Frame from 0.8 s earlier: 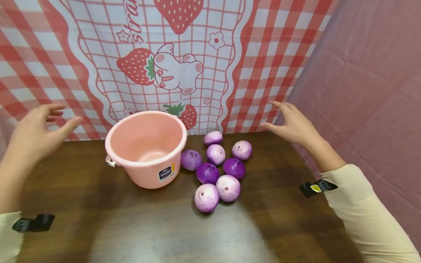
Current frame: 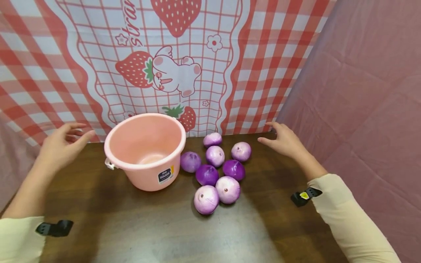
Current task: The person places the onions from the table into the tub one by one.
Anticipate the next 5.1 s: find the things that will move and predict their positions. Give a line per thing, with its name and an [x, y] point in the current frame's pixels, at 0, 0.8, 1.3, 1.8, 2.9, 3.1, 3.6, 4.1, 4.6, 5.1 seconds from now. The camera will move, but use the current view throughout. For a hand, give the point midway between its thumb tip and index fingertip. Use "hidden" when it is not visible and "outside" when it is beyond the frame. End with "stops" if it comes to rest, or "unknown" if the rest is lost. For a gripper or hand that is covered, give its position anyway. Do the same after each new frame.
purple and white onion: [241, 152] [241, 152] [241, 152] [241, 152] [241, 152] [241, 151] [246, 145] [250, 138] [246, 134] [240, 128]
left hand: [95, 130] [106, 135] [112, 135] [117, 136] stops
right hand: [266, 132] [263, 140] [258, 143] [253, 146] [249, 148] [249, 147] [254, 141] [259, 136] [255, 130] [248, 124]

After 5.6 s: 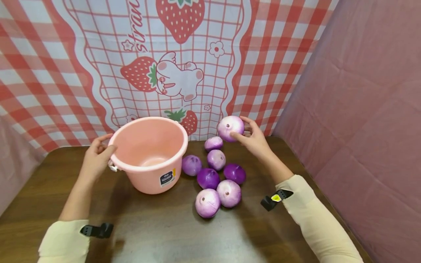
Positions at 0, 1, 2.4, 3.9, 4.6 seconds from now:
purple and white onion: [231, 129] [210, 125] [186, 125] [167, 127] [159, 128]
right hand: [239, 125] [218, 121] [195, 120] [177, 122] [169, 123]

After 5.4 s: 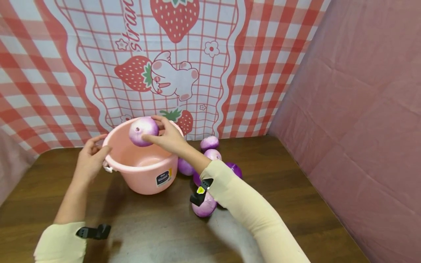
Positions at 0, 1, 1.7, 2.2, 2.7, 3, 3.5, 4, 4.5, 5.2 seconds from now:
purple and white onion: [143, 131] [139, 141] [142, 147] [141, 164] stops
right hand: [153, 126] [143, 137] [145, 143] [144, 144] [145, 144] [147, 134] [156, 124] [186, 123] [212, 133] [230, 154]

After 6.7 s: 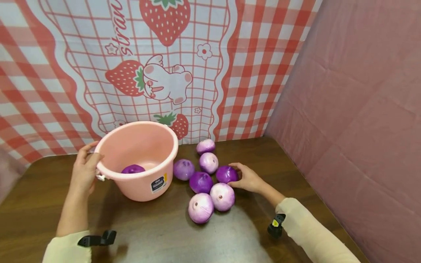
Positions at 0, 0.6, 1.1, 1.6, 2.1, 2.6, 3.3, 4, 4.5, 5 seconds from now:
purple and white onion: [227, 175] [229, 172] [228, 165] [223, 156] [216, 151] [207, 145] [194, 141] [179, 139] [170, 139] [160, 139]
right hand: [232, 175] [235, 170] [234, 164] [230, 156] [223, 150] [214, 142] [200, 138] [186, 137] [176, 136] [167, 136]

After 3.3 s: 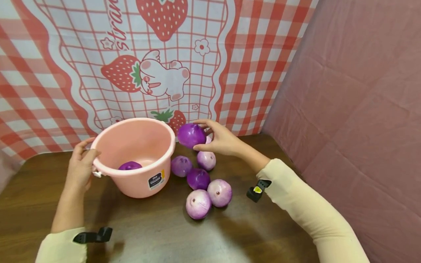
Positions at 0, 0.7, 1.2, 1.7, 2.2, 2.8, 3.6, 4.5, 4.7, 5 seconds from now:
purple and white onion: [191, 136] [177, 134] [167, 134] [157, 135] [150, 135] [141, 134] [133, 135] stops
right hand: [198, 135] [183, 134] [174, 132] [165, 133] [157, 134] [148, 133] [141, 133] [138, 131] stops

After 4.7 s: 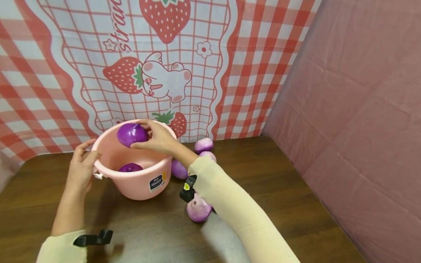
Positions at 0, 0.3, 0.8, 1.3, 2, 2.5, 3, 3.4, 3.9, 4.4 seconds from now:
purple and white onion: [132, 135] [132, 137] [133, 156] [149, 159] stops
right hand: [139, 134] [139, 136] [139, 137] [141, 135] [153, 123] [174, 118] [192, 123] [202, 130] [209, 135] [212, 138]

